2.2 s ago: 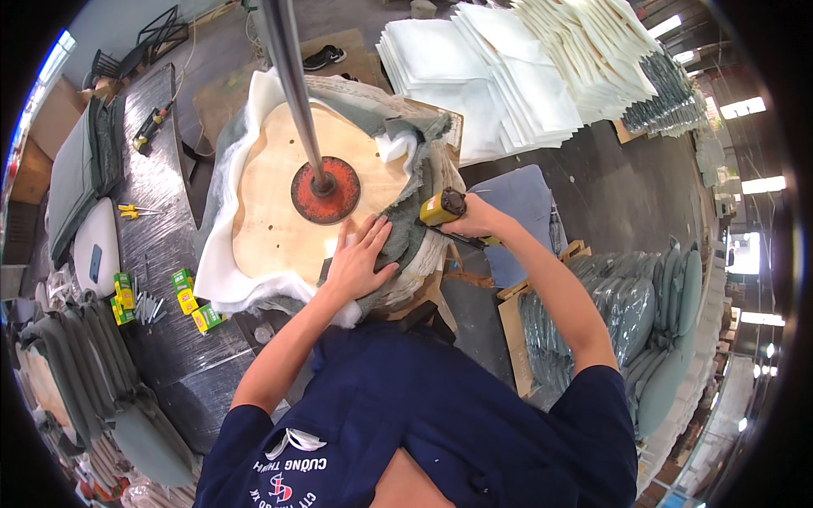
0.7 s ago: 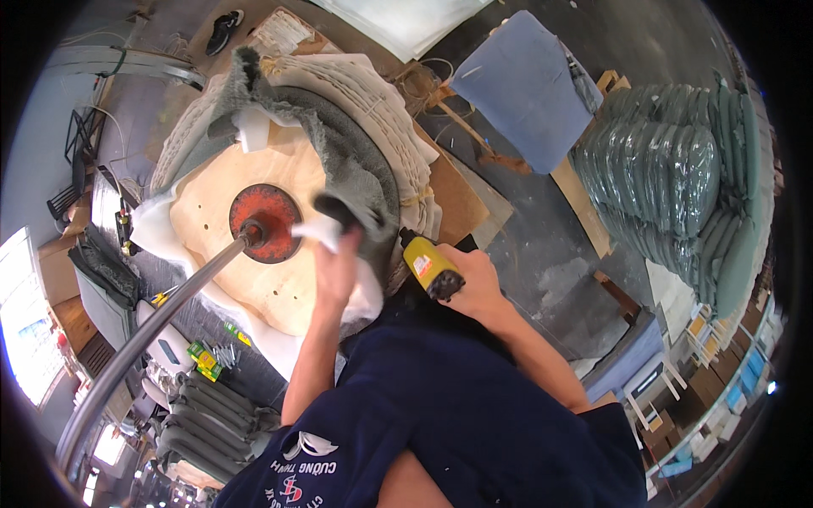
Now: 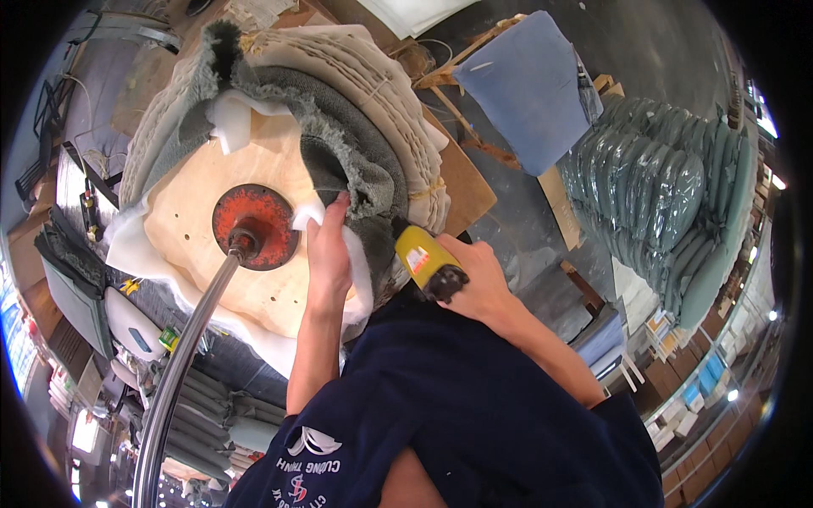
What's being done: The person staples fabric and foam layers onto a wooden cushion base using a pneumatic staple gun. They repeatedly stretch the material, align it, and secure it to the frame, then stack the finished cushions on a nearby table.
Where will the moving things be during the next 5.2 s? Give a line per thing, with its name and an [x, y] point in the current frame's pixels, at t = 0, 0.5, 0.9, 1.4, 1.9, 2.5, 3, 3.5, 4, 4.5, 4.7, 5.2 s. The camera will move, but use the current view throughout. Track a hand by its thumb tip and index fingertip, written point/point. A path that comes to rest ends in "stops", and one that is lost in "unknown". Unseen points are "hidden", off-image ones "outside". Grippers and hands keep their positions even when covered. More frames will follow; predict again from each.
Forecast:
yellow pneumatic staple gun: [429, 262] [421, 260] [443, 240] [443, 221] [421, 224] [388, 191] [438, 181] [418, 146] [458, 157] [416, 294] [417, 292] [434, 295]
wooden cushion base with foam and grey fabric: [257, 221] [256, 221] [263, 233] [264, 227] [266, 224] [258, 225] [286, 227] [285, 268] [273, 243] [269, 223] stops
left hand: [335, 201]/[346, 187] [360, 161]/[364, 174] [373, 167]/[370, 173] [383, 210]/[356, 191] [348, 185]/[358, 164] [330, 147]/[336, 130] [355, 333]/[329, 334] [416, 312]/[402, 308] [433, 277]/[427, 273] [366, 256]/[354, 268] [365, 262]/[349, 260] [379, 263]/[369, 257]
right hand: [426, 290]/[430, 255] [420, 282]/[424, 256] [437, 256]/[443, 229] [439, 240]/[442, 212] [426, 246]/[430, 230] [402, 213]/[409, 197] [445, 202]/[432, 175] [430, 157]/[417, 134] [458, 180]/[451, 148] [418, 316]/[422, 281] [422, 318]/[428, 284] [438, 314]/[438, 280]

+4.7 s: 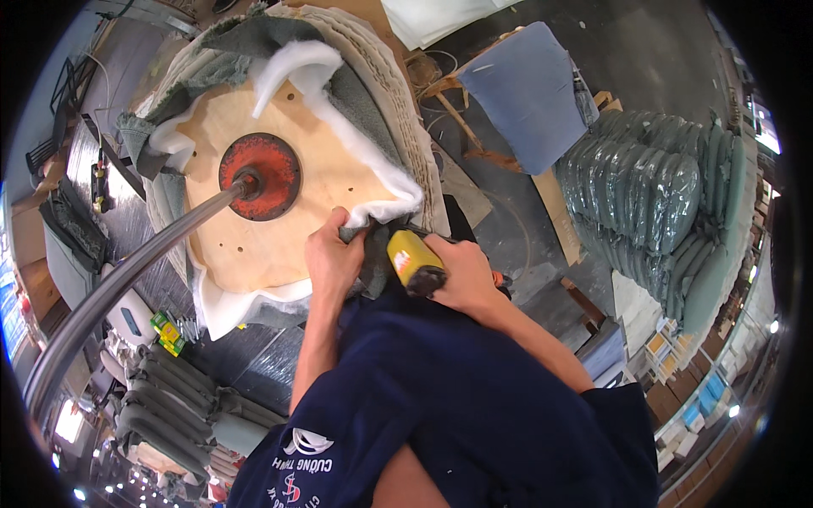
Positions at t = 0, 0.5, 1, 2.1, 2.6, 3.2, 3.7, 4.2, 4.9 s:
yellow pneumatic staple gun: [415, 260] [432, 266] [433, 252] [416, 230] [402, 202] [386, 62] [375, 69] [389, 104] [418, 138]
wooden cushion base with foam and grey fabric: [272, 182] [271, 181] [269, 183] [266, 188] [258, 195] [259, 190] [261, 198] [262, 196] [271, 190]
left hand: [364, 229]/[348, 226] [378, 229]/[369, 221] [376, 235]/[362, 235] [381, 239]/[375, 243] [381, 231]/[372, 233] [449, 144]/[400, 93] [424, 176]/[377, 133] [410, 192]/[369, 156] [403, 234]/[381, 192]
right hand: [420, 288]/[427, 252] [436, 287]/[437, 251] [437, 270]/[442, 237] [435, 236]/[430, 212] [422, 208]/[410, 186] [399, 87]/[401, 69] [388, 95]/[385, 73] [403, 133]/[391, 108] [422, 164]/[423, 146]

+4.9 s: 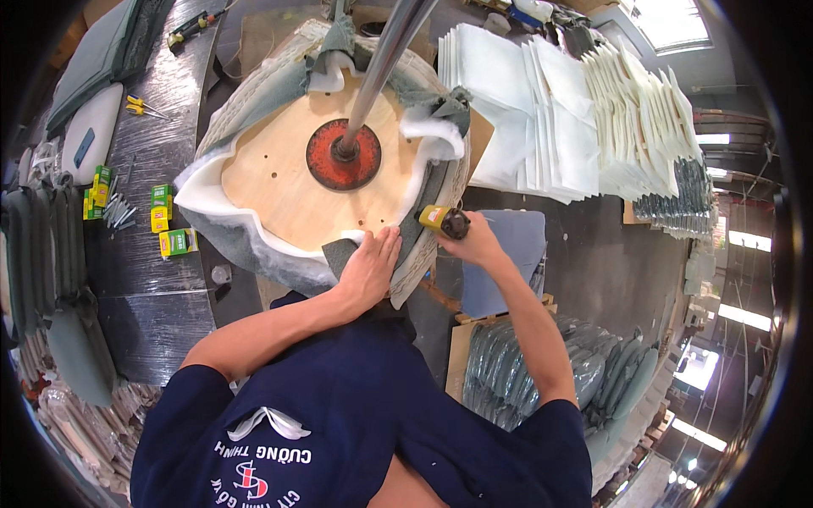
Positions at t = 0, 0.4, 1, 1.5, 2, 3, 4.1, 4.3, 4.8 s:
yellow pneumatic staple gun: [446, 221] [446, 236] [432, 251] [421, 298] [430, 281] [444, 255] [449, 221] [449, 212] [432, 193]
wooden cushion base with foam and grey fabric: [327, 171] [326, 176] [323, 178] [329, 170] [358, 164] [372, 145] [361, 147] [357, 148] [341, 160]
left hand: [382, 279]/[395, 237] [381, 278]/[392, 238] [358, 267]/[341, 234] [381, 277]/[367, 270] [413, 223]/[402, 236] [442, 168]/[440, 182] [437, 167]/[439, 168] [439, 163]/[439, 166] [440, 161]/[430, 159]
right hand: [437, 238]/[443, 228] [432, 249]/[437, 240] [424, 268]/[431, 259] [416, 315]/[426, 291] [420, 294]/[432, 279] [431, 261]/[443, 246] [438, 233]/[453, 199] [433, 221]/[449, 192] [426, 207]/[432, 187]

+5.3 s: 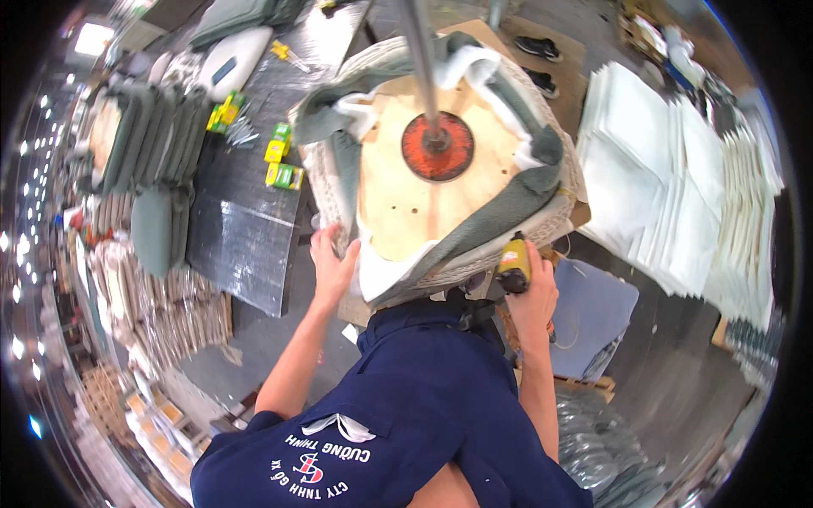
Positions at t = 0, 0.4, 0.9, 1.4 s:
yellow pneumatic staple gun: [513, 264] [548, 238] [506, 268] [503, 318]
wooden cushion base with foam and grey fabric: [429, 168] [434, 176] [436, 176] [447, 162]
left hand: [356, 247]/[336, 224] [407, 306]/[407, 321] [447, 307]/[446, 269] [461, 281]/[460, 271]
right hand: [511, 279]/[528, 242] [544, 254]/[551, 216] [504, 283]/[519, 242] [488, 325]/[505, 310]

